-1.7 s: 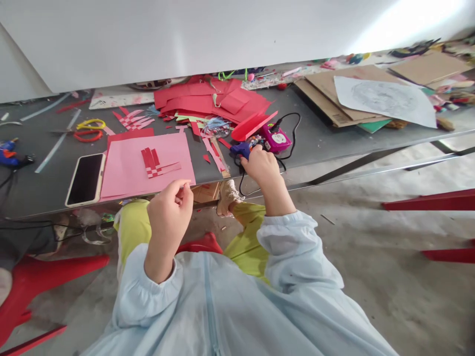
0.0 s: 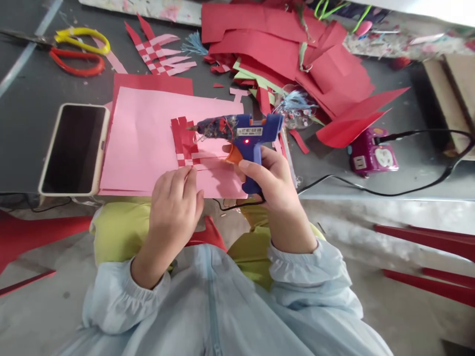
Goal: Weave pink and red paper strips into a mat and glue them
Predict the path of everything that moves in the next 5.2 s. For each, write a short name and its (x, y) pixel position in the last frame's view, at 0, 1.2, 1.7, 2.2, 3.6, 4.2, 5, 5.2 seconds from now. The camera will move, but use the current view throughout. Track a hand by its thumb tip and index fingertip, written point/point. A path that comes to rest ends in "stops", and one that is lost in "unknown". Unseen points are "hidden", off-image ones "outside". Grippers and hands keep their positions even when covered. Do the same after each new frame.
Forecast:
blue hot glue gun: (245, 136) (255, 136) (245, 140) (279, 123) (257, 171) (251, 171) stops
right hand: (236, 162)/(234, 164) (242, 161)/(241, 162) (235, 166)/(239, 170) (270, 153)/(253, 147) (251, 194)/(260, 197) (241, 190)/(255, 206) (241, 193)/(256, 209) (243, 194)/(256, 207)

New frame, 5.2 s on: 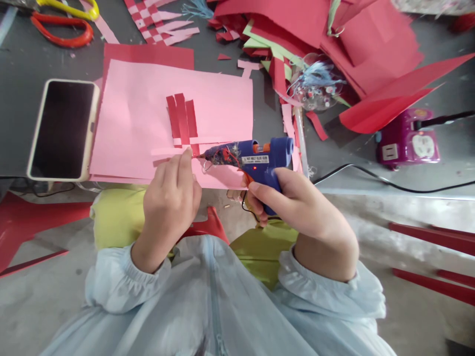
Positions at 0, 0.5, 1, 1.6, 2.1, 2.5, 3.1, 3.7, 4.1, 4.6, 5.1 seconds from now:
blue hot glue gun: (255, 162) (250, 161) (276, 150) (326, 127) (323, 131) (323, 131) (321, 132) (335, 122) (347, 105) (353, 48) (365, 28)
left hand: (192, 180)/(193, 149) (192, 180)/(194, 149) (196, 181)/(196, 143) (194, 180)/(196, 155) (195, 178)/(198, 154) (195, 177)/(198, 154) (189, 176)/(194, 166) (191, 175)/(193, 158) (184, 173)/(194, 160) (188, 168)/(192, 157) (186, 167)/(190, 157)
right hand: (243, 186)/(257, 200) (239, 183)/(253, 198) (258, 176)/(264, 186) (294, 163)/(289, 164) (292, 163)/(288, 169) (292, 164)/(290, 173) (291, 164)/(288, 171) (300, 156)/(292, 152) (304, 143)/(298, 133) (298, 107)/(290, 94) (305, 86)/(294, 80)

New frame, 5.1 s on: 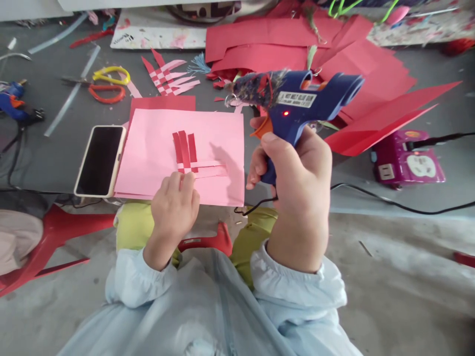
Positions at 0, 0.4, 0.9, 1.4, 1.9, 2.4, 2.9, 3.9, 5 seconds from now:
blue hot glue gun: (291, 103) (303, 102) (297, 102) (297, 100) (316, 95) (305, 99) (299, 100) (294, 107) (236, 162)
left hand: (188, 187)/(192, 178) (189, 186)/(193, 176) (188, 185)/(192, 174) (185, 184)/(190, 174) (160, 186)/(173, 181) (182, 180)/(193, 178) (184, 180)/(197, 173) (183, 179)/(195, 165) (180, 181)/(192, 163)
right hand: (262, 134)/(255, 130) (265, 136)/(262, 130) (261, 134)/(259, 129) (260, 135)/(256, 127) (275, 129)/(274, 128) (271, 133)/(263, 133) (269, 131)/(260, 133) (266, 140)/(260, 141) (231, 186)/(239, 194)

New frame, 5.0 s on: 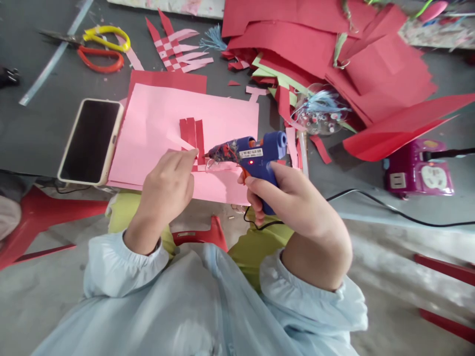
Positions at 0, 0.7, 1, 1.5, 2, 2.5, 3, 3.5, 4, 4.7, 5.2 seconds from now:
blue hot glue gun: (251, 156) (248, 158) (247, 158) (246, 157) (248, 159) (249, 155) (258, 155) (314, 123) (310, 125) (305, 125) (303, 126)
right hand: (243, 182)/(251, 192) (241, 186)/(254, 198) (241, 187)/(254, 198) (239, 182)/(247, 191) (239, 182)/(248, 192) (241, 183)/(246, 189) (247, 179)/(258, 189) (283, 155)/(278, 156) (277, 156)/(276, 158) stops

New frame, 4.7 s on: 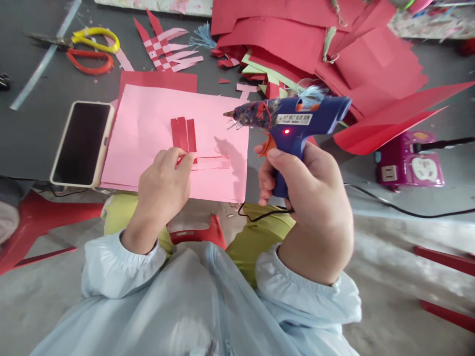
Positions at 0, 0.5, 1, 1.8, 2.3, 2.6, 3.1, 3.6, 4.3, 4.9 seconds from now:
blue hot glue gun: (289, 123) (288, 124) (287, 124) (287, 123) (287, 123) (289, 120) (397, 88) (472, 80) (450, 96) (430, 117)
small red and pink woven paper mat: (185, 143) (185, 144) (185, 144) (185, 143) (185, 143) (186, 142) (185, 150) (187, 145) (161, 106) (292, 166)
left hand: (181, 173)/(194, 161) (180, 172)/(193, 161) (179, 173)/(193, 162) (181, 172)/(195, 161) (182, 172)/(195, 160) (180, 173)/(192, 149) (164, 164)/(160, 146) (190, 167)/(176, 155) (167, 141)/(134, 109) (261, 188)/(207, 118)
right hand: (263, 154)/(264, 159) (264, 154)/(263, 158) (264, 154)/(261, 157) (265, 154)/(264, 157) (262, 154)/(261, 159) (264, 151)/(264, 155) (339, 109)/(326, 124) (397, 99)/(378, 116) (369, 127)/(367, 118) (360, 205)/(308, 133)

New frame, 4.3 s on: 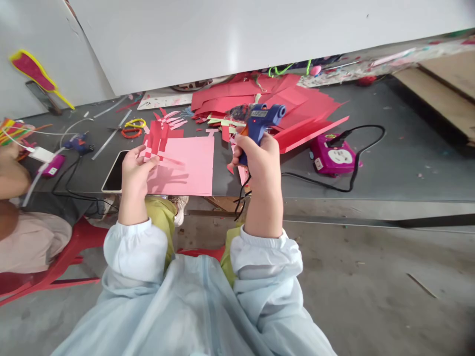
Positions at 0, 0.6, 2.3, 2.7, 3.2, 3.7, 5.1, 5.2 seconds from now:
blue hot glue gun: (257, 121) (229, 130) (222, 139) (214, 141) (213, 135) stops
small red and pink woven paper mat: (157, 144) (187, 152) (99, 167) (139, 179) (183, 170) (179, 172) (184, 172) (186, 172)
left hand: (160, 159)/(147, 148) (184, 165)/(165, 144) (99, 186)/(76, 167) (135, 187)/(133, 169) (172, 172)/(182, 154) (155, 174)/(168, 171) (177, 183)/(180, 181) (182, 184)/(186, 179)
right hand: (235, 137)/(239, 134) (198, 157)/(211, 144) (202, 165)/(214, 154) (204, 164)/(211, 157) (201, 152)/(206, 148) stops

